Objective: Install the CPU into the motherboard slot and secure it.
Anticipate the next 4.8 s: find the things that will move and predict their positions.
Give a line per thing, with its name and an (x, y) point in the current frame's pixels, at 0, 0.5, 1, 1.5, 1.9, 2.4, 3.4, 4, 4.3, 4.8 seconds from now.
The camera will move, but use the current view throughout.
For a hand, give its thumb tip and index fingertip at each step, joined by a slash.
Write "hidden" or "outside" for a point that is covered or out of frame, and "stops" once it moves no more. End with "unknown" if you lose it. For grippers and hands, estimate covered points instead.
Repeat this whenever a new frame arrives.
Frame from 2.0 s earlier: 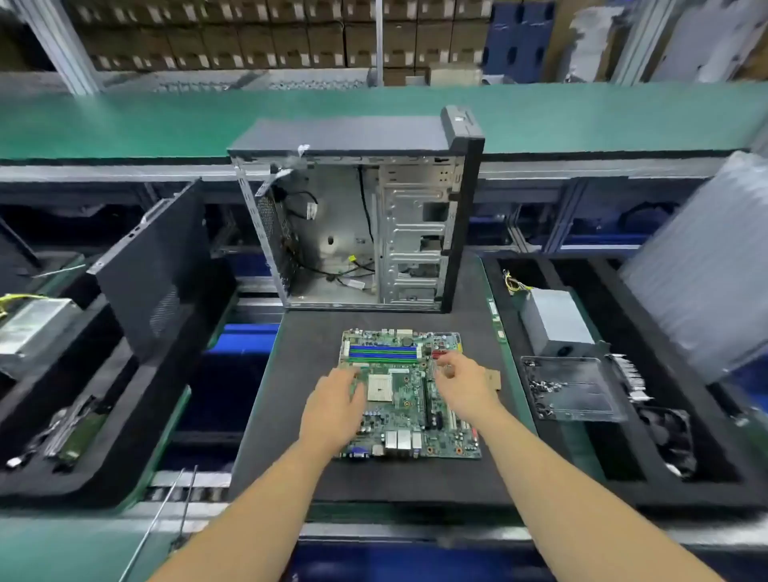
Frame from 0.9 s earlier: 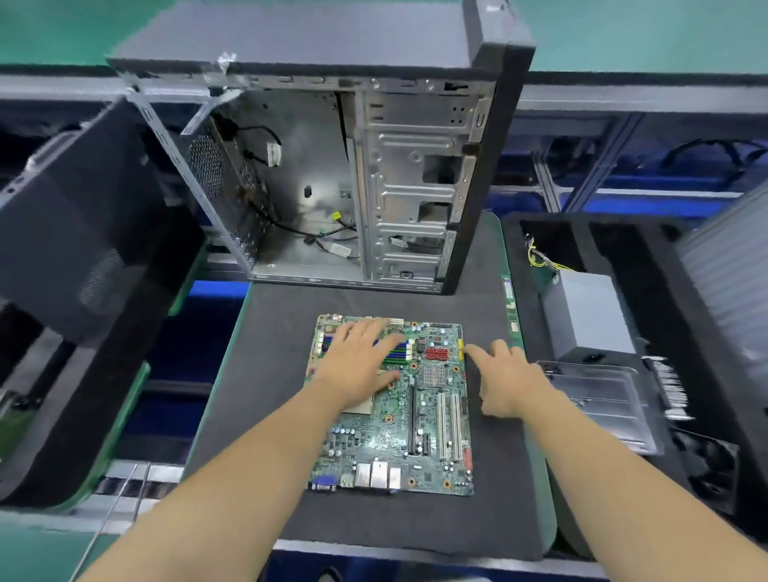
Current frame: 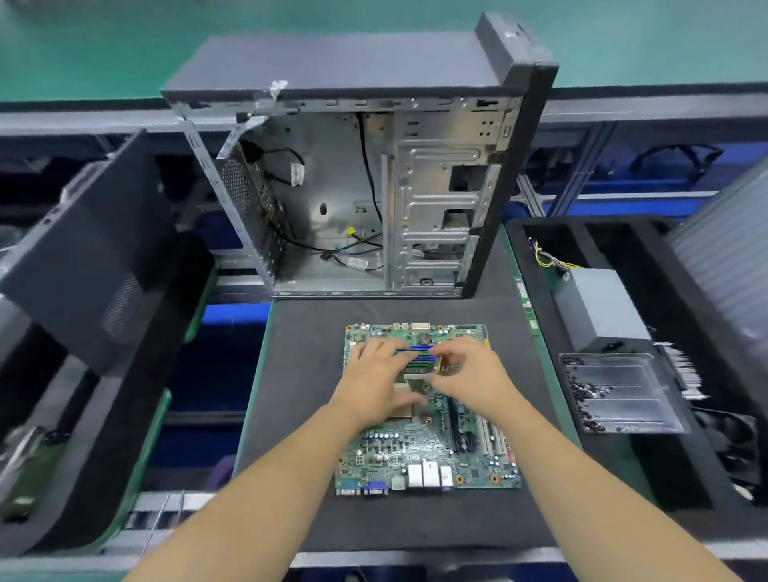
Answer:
square silver CPU chip: (439, 362) (388, 397) (384, 399) (389, 399) (390, 402) (390, 400) (392, 405) (391, 400) stops
left hand: (430, 400)/(415, 350) (400, 409)/(390, 381) (394, 412)/(387, 378) (393, 412)/(385, 376) (396, 416)/(390, 377) (392, 408)/(392, 373) (396, 418)/(391, 379) (392, 415)/(387, 373) (387, 416)/(379, 375) (387, 420)/(376, 382)
right hand: (425, 379)/(424, 355) (396, 415)/(394, 374) (386, 413)/(386, 381) (393, 410)/(390, 379) (394, 414)/(391, 383) (398, 417)/(391, 383) (390, 421)/(398, 384) (394, 411)/(398, 383) (395, 413)/(401, 384) (389, 414)/(393, 383)

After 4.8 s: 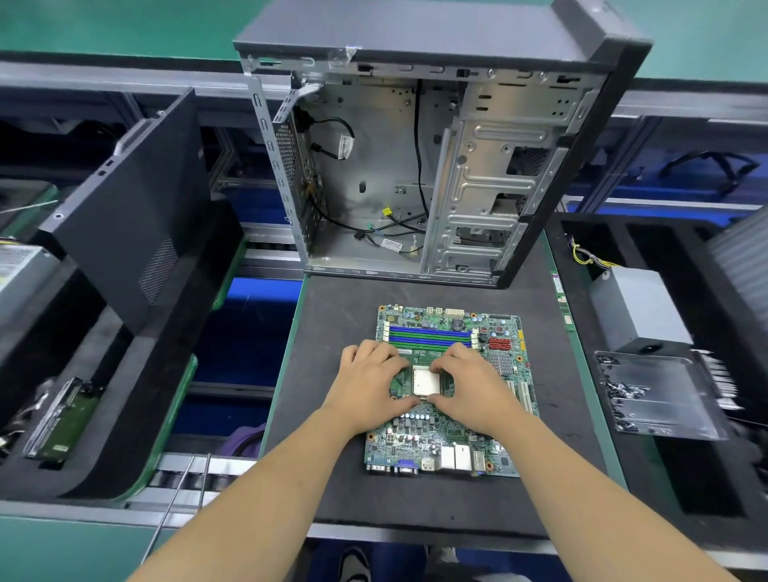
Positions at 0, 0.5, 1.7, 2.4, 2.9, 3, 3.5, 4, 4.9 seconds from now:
left hand: (421, 401)/(409, 364) (427, 397)/(424, 366) (428, 396)/(424, 367) (429, 395)/(426, 367) (432, 392)/(432, 370) (432, 393)/(432, 371) (430, 401)/(427, 379) (400, 409)/(412, 383) (402, 414)/(414, 385)
right hand: (422, 396)/(427, 366) (427, 403)/(432, 364) (447, 370)/(447, 379) (446, 357)/(445, 360) (442, 356)/(442, 362) (442, 356)/(443, 363) (443, 356)/(442, 364) (441, 357)/(443, 367) (423, 386)/(436, 366)

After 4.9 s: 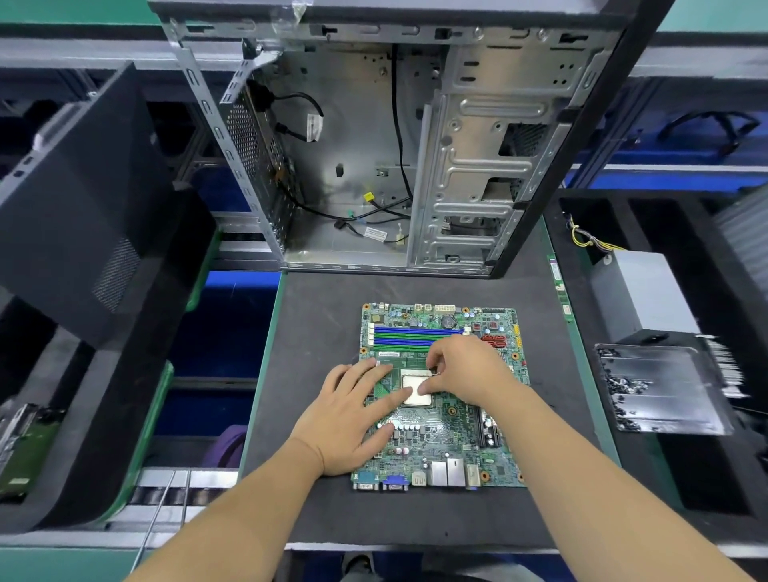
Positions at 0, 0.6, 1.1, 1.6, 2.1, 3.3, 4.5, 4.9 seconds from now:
square silver CPU chip: (416, 389) (416, 390) (416, 392) (416, 390) (411, 375) (443, 329) (410, 357) (407, 359)
left hand: (390, 423)/(402, 390) (388, 421)/(396, 379) (406, 406)/(407, 378) (430, 408)/(421, 370) (415, 387)/(416, 364) (440, 353)/(436, 307) (418, 333)/(435, 372) (405, 328)/(438, 377)
right hand: (412, 390)/(427, 366) (412, 396)/(419, 367) (419, 371)/(428, 363) (421, 374)/(430, 360) (426, 368)/(430, 359) (453, 354)/(450, 322) (413, 383)/(403, 330) (407, 385)/(407, 346)

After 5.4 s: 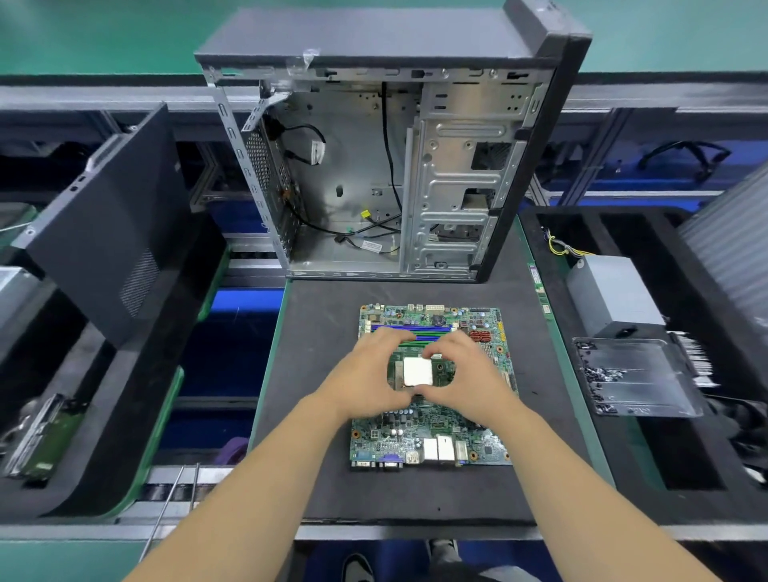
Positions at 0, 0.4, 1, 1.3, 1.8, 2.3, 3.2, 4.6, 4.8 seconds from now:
square silver CPU chip: (418, 371) (415, 374) (411, 378) (415, 382) (403, 382) (410, 379) stops
left hand: (416, 394)/(414, 337) (410, 391)/(416, 354) (409, 393)/(412, 362) (415, 398)/(414, 363) (404, 397)/(403, 368) (412, 393)/(410, 366) stops
right hand: (413, 391)/(420, 359) (410, 393)/(415, 360) (415, 398)/(416, 361) (420, 397)/(418, 366) (425, 374)/(424, 360) (426, 355)/(421, 357) stops

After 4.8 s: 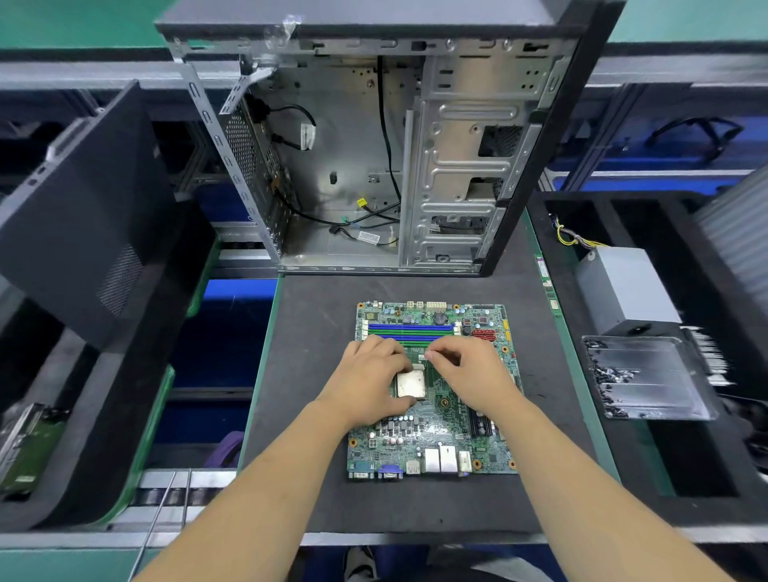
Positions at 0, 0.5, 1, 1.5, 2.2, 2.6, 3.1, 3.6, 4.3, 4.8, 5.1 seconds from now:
left hand: (416, 398)/(412, 368) (414, 396)/(413, 365) (413, 397)/(411, 367) (416, 397)/(412, 365) (415, 397)/(412, 367) (413, 384)/(412, 356) (406, 367)/(415, 369) (413, 374)/(382, 368) (414, 366)/(385, 362) (418, 384)/(403, 375) (416, 387)/(403, 379)
right hand: (427, 354)/(423, 361) (427, 354)/(422, 359) (428, 355)/(423, 360) (428, 354)/(423, 358) (428, 355)/(423, 361) (427, 356)/(422, 359) (428, 364)/(423, 365) (428, 364)/(422, 367) (426, 364)/(422, 368) (427, 373)/(422, 374) (427, 379)/(424, 386)

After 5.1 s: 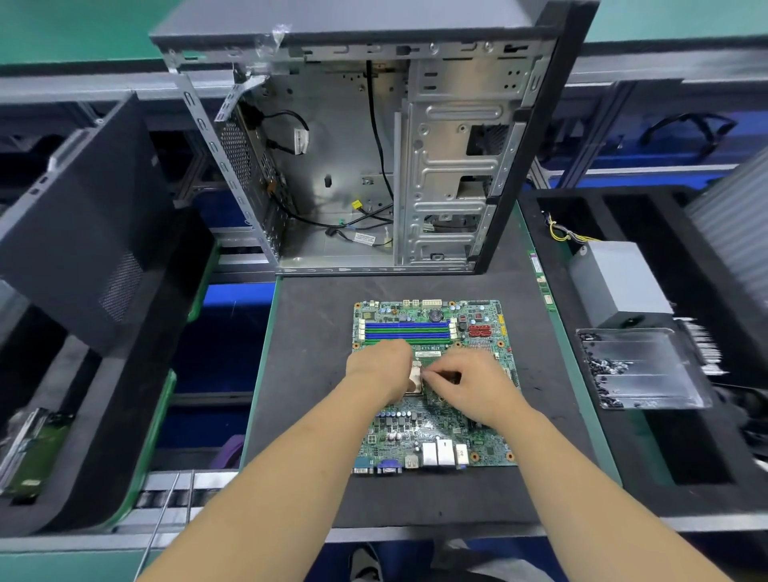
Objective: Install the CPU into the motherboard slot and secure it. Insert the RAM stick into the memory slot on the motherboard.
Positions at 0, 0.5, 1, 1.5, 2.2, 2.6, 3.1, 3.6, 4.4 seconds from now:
left hand: (413, 383)/(400, 375) (412, 383)/(399, 379) (415, 372)/(402, 367) (397, 376)/(357, 329) (397, 376)/(362, 331) (394, 376)/(361, 333) (394, 378)/(365, 337) (380, 327)/(372, 306) (479, 305)/(477, 285)
right hand: (424, 375)/(421, 382) (427, 365)/(423, 371) (429, 397)/(431, 396) (420, 395)/(424, 402) (419, 392)/(426, 396) (421, 394)/(426, 394) (421, 397)/(425, 392) (511, 309)/(506, 316) (541, 299)/(545, 301)

